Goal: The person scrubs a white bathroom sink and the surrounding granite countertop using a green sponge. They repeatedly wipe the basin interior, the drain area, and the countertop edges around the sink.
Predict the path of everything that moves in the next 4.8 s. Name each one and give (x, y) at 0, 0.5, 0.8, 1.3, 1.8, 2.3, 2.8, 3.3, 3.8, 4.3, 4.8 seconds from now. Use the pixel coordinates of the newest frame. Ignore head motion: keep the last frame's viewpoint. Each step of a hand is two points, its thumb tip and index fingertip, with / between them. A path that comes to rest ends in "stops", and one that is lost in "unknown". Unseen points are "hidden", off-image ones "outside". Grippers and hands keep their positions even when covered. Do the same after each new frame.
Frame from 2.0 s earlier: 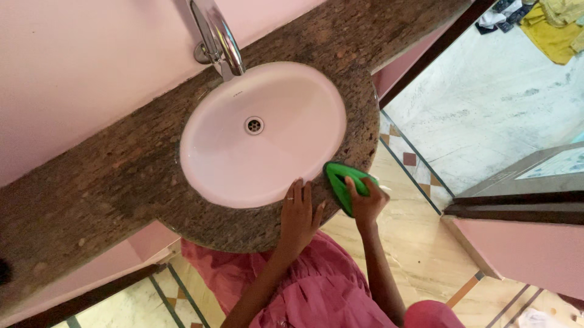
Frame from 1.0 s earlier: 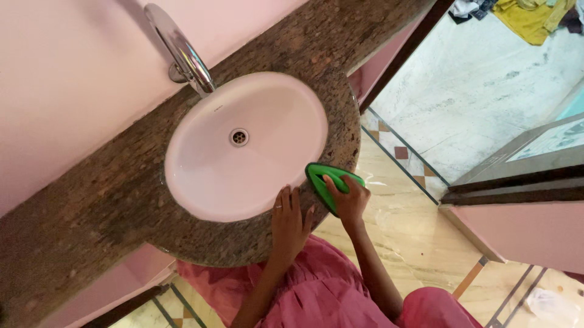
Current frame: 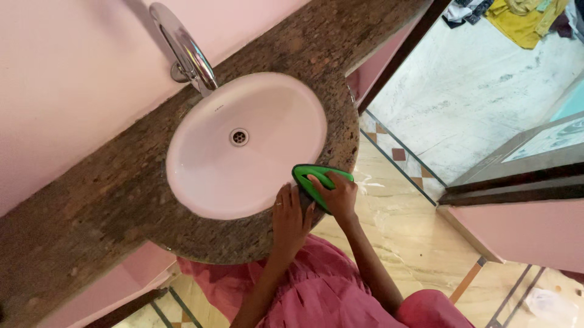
green scrub pad with handle: (320, 185) (320, 144) (327, 189) (332, 119) (332, 191) (347, 142) (326, 188) (335, 119) (306, 201) (317, 199) (209, 249)
left hand: (312, 204)/(295, 185) (312, 204)/(295, 185) (313, 209)/(295, 187) (310, 205)/(294, 186) (314, 205)/(294, 186) (314, 204)/(295, 186) (315, 204)/(295, 184) (315, 202)/(294, 182) (312, 210)/(304, 194) (320, 189)/(315, 186) (194, 248)/(199, 251)
right hand: (311, 176)/(324, 178) (316, 132)/(327, 132) (319, 181)/(331, 182) (330, 102)/(341, 106) (332, 183)/(343, 182) (344, 124)/(357, 135) (318, 180)/(330, 182) (332, 104)/(345, 114) (304, 210)/(306, 199) (318, 190)/(326, 195) (203, 273)/(204, 256)

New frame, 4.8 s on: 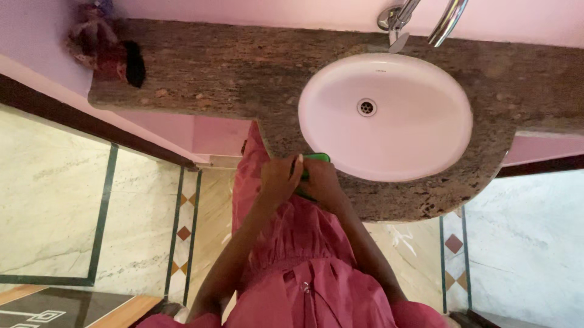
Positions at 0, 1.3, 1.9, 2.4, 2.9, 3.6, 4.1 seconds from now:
green scrub pad with handle: (308, 169) (254, 84) (304, 172) (264, 54) (320, 182) (348, 171) (406, 213)
left hand: (302, 159)/(298, 164) (264, 51)/(245, 76) (323, 159)/(303, 171) (277, 17)/(258, 37) (342, 180)/(324, 181) (372, 173)/(354, 171) (411, 189)/(414, 184)
right hand: (292, 182)/(300, 171) (357, 197)/(363, 191) (354, 194)/(358, 191) (364, 199)/(367, 195) (352, 199)/(359, 188) (373, 203)/(393, 183) (408, 209)/(412, 200)

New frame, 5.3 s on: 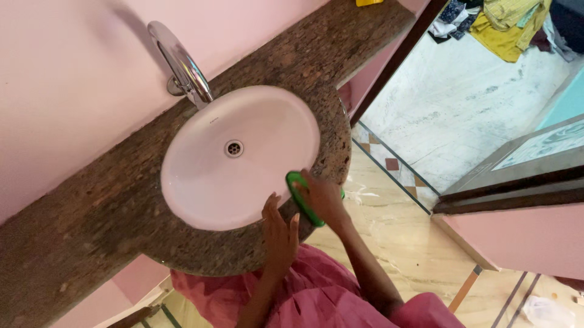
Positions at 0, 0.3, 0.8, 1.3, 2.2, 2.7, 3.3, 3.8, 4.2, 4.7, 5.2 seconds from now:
green scrub pad with handle: (308, 196) (301, 213) (304, 185) (312, 199) (321, 195) (323, 176) (316, 177) (294, 211) (294, 206) (323, 202) (271, 207)
left hand: (294, 214)/(278, 194) (328, 214)/(320, 192) (331, 171)/(318, 159) (344, 190)/(325, 170) (351, 190)/(324, 183) (353, 172)/(327, 165) (344, 168)/(318, 160) (316, 216)/(290, 205) (320, 204)/(294, 188) (350, 206)/(326, 190) (286, 202)/(261, 196)
right hand: (297, 185)/(302, 176) (300, 213)/(299, 202) (307, 179)/(309, 170) (311, 199)/(312, 192) (315, 201)/(321, 194) (315, 181)/(323, 176) (314, 172)/(317, 171) (287, 223)/(290, 214) (288, 213)/(294, 208) (314, 211)/(322, 203) (261, 217)/(264, 210)

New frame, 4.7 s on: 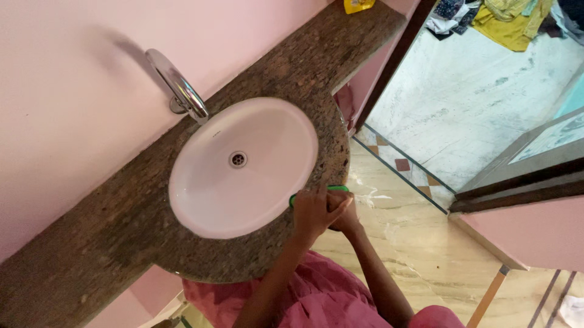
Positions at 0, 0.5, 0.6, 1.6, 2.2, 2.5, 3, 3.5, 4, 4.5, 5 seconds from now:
green scrub pad with handle: (323, 201) (272, 209) (279, 208) (242, 231) (296, 216) (330, 204) (236, 230) (275, 224) (320, 206) (227, 231) (301, 212)
left hand: (349, 204)/(325, 189) (286, 203)/(261, 198) (297, 203)/(274, 199) (251, 232)/(230, 234) (317, 217)/(295, 206) (358, 208)/(334, 188) (248, 232)/(221, 227) (292, 224)/(267, 216) (347, 210)/(324, 190) (234, 230)/(215, 236) (325, 211)/(302, 201)
right hand: (315, 211)/(322, 203) (263, 220)/(266, 212) (271, 219)/(273, 211) (235, 257)/(234, 240) (288, 233)/(290, 222) (321, 214)/(328, 204) (225, 253)/(228, 242) (268, 249)/(264, 236) (313, 217)/(319, 207) (219, 256)/(215, 244) (296, 230)/(299, 219)

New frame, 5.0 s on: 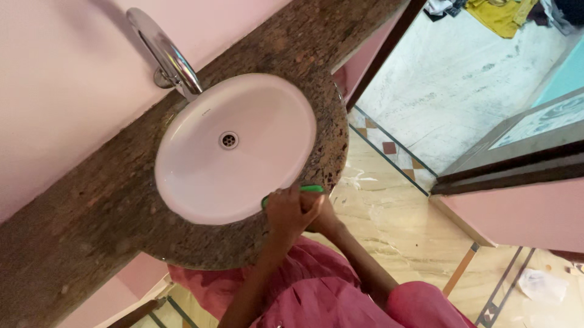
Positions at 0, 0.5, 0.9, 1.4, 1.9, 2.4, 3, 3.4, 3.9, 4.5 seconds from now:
green scrub pad with handle: (297, 200) (309, 199) (234, 220) (279, 210) (300, 195) (226, 230) (296, 211) (316, 189) (321, 182) (345, 130)
left hand: (322, 200)/(298, 190) (334, 205)/(310, 182) (243, 221)/(220, 218) (302, 213)/(278, 202) (328, 199)/(303, 184) (240, 233)/(217, 229) (328, 222)/(302, 197) (346, 199)/(323, 174) (294, 199)/(273, 182) (298, 199)/(282, 186)
right hand: (291, 218)/(294, 208) (300, 210)/(305, 199) (222, 250)/(222, 234) (274, 228)/(273, 215) (294, 204)/(298, 196) (221, 251)/(218, 239) (297, 221)/(298, 214) (314, 195)/(318, 189) (319, 173)/(334, 178) (346, 114)/(355, 131)

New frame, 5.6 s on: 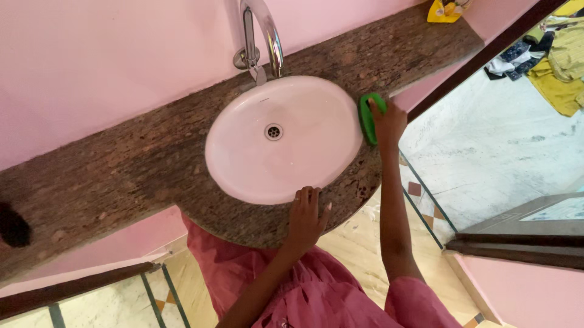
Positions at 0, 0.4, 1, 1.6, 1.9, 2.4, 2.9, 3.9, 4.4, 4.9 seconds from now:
green scrub pad with handle: (372, 117) (350, 199) (374, 102) (350, 201) (356, 150) (341, 183) (345, 162) (339, 174) (310, 199) (245, 222)
left hand: (329, 205)/(318, 190) (328, 205)/(317, 188) (328, 206)/(320, 191) (325, 206)/(318, 193) (325, 206)/(317, 190) (325, 207)/(317, 191) (324, 206)/(317, 191) (373, 179)/(356, 156) (337, 205)/(312, 184) (257, 215)/(236, 218)
right hand: (371, 100)/(383, 113) (349, 188)/(358, 193) (371, 86)/(385, 96) (346, 192)/(357, 199) (355, 135)/(365, 138) (333, 172)/(343, 174) (344, 149)/(355, 152) (337, 178)/(344, 168) (302, 207)/(304, 200) (237, 242)/(239, 231)

